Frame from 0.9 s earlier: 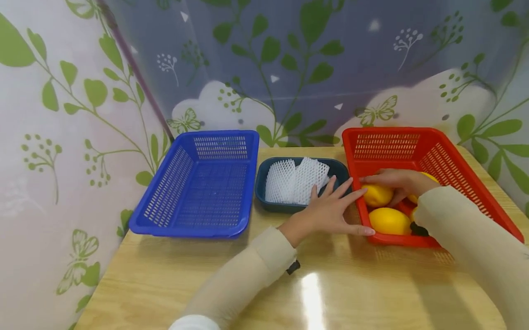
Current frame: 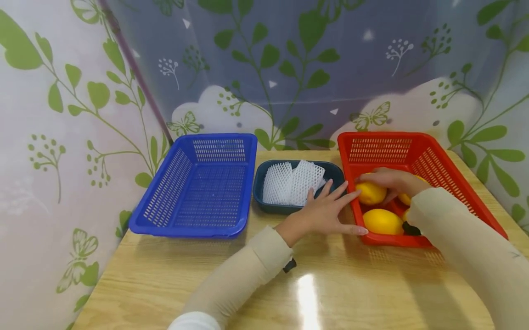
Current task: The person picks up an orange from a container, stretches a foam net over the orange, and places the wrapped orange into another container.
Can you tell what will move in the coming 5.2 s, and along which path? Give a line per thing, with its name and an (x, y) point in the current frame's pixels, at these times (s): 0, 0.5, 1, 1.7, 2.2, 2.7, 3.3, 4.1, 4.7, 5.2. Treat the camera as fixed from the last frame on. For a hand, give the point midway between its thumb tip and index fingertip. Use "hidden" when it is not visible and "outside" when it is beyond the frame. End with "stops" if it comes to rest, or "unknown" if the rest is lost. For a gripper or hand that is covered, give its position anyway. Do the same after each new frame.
round yellow orange: (371, 192) (373, 179) (376, 166) (362, 167) (331, 192) (319, 202) (306, 214) (302, 234) (301, 241) (301, 242)
left hand: (358, 208) (358, 206) (354, 198) (325, 164) (319, 175) (308, 190) (297, 205) (296, 224) (297, 231) (298, 232)
right hand: (357, 180) (360, 170) (363, 157) (347, 162) (321, 189) (312, 197) (308, 208) (302, 226) (301, 234) (301, 234)

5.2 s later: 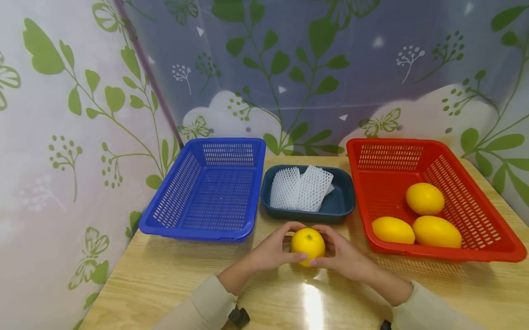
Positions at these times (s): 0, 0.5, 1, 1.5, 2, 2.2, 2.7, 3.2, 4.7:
white foam net sleeve: (313, 188) (313, 188) (313, 188) (313, 188) (313, 188) (307, 187) (306, 186) (307, 180) (298, 194)
left hand: (305, 237) (306, 236) (309, 236) (310, 238) (310, 240) (310, 240) (310, 240) (310, 240) (294, 198)
right hand: (308, 239) (320, 223) (321, 174) (319, 160) (317, 167) (317, 170) (318, 174) (320, 166) (338, 180)

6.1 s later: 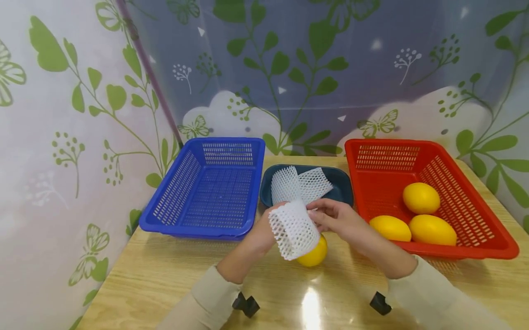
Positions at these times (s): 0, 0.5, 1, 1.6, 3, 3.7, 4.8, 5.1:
round yellow orange: (312, 250) (312, 250) (312, 250) (312, 250) (311, 246) (309, 246) (312, 211) (310, 195)
white foam net sleeve: (293, 230) (283, 231) (293, 228) (308, 228) (310, 248) (308, 246) (311, 203) (310, 188)
right hand: (307, 208) (306, 216) (312, 212) (321, 216) (323, 235) (317, 232) (319, 194) (319, 178)

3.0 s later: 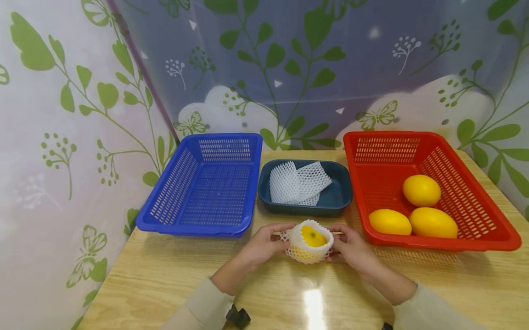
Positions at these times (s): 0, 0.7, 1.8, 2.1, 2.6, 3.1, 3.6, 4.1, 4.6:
round yellow orange: (311, 242) (308, 242) (310, 207) (308, 192) (307, 189) (304, 188) (306, 187) stops
white foam net sleeve: (309, 244) (307, 243) (310, 199) (308, 184) (308, 183) (307, 183) (307, 184) (309, 188) (309, 192)
left hand: (292, 231) (295, 230) (295, 193) (293, 178) (290, 177) stops
right hand: (323, 231) (316, 228) (317, 189) (317, 174) stops

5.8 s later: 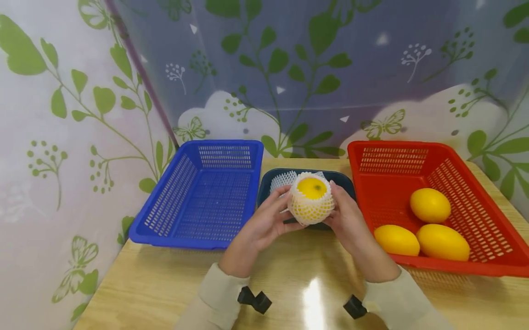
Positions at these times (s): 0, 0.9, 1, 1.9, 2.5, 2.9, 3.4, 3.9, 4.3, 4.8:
round yellow orange: (312, 198) (305, 195) (308, 199) (310, 201) (302, 207) (305, 219) (308, 226) (308, 227) (309, 234) (312, 236)
white foam net sleeve: (312, 202) (305, 199) (308, 202) (310, 203) (302, 208) (305, 220) (308, 226) (308, 227) (309, 234) (312, 236)
left hand: (291, 189) (286, 188) (287, 189) (288, 183) (294, 195) (295, 205) (294, 209) (295, 211) (300, 215) (301, 218)
right hand: (322, 183) (319, 182) (319, 182) (321, 187) (316, 198) (320, 197) (317, 210) (317, 212) (318, 217) (320, 218)

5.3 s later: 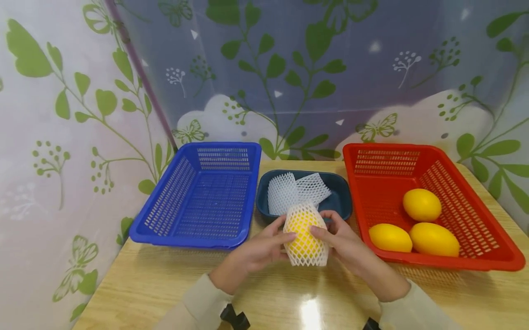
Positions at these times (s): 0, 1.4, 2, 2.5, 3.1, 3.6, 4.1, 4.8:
round yellow orange: (305, 235) (237, 172) (204, 147) (205, 162) (204, 176) (204, 175) (204, 175) (204, 186)
white foam net sleeve: (306, 236) (239, 171) (206, 147) (207, 165) (205, 177) (206, 177) (206, 176) (205, 187)
left hand: (296, 221) (234, 163) (205, 142) (210, 157) (206, 170) (208, 170) (208, 166) (228, 146)
right hand: (310, 216) (288, 197) (245, 207) (240, 219) (239, 219) (238, 219) (238, 217) (286, 199)

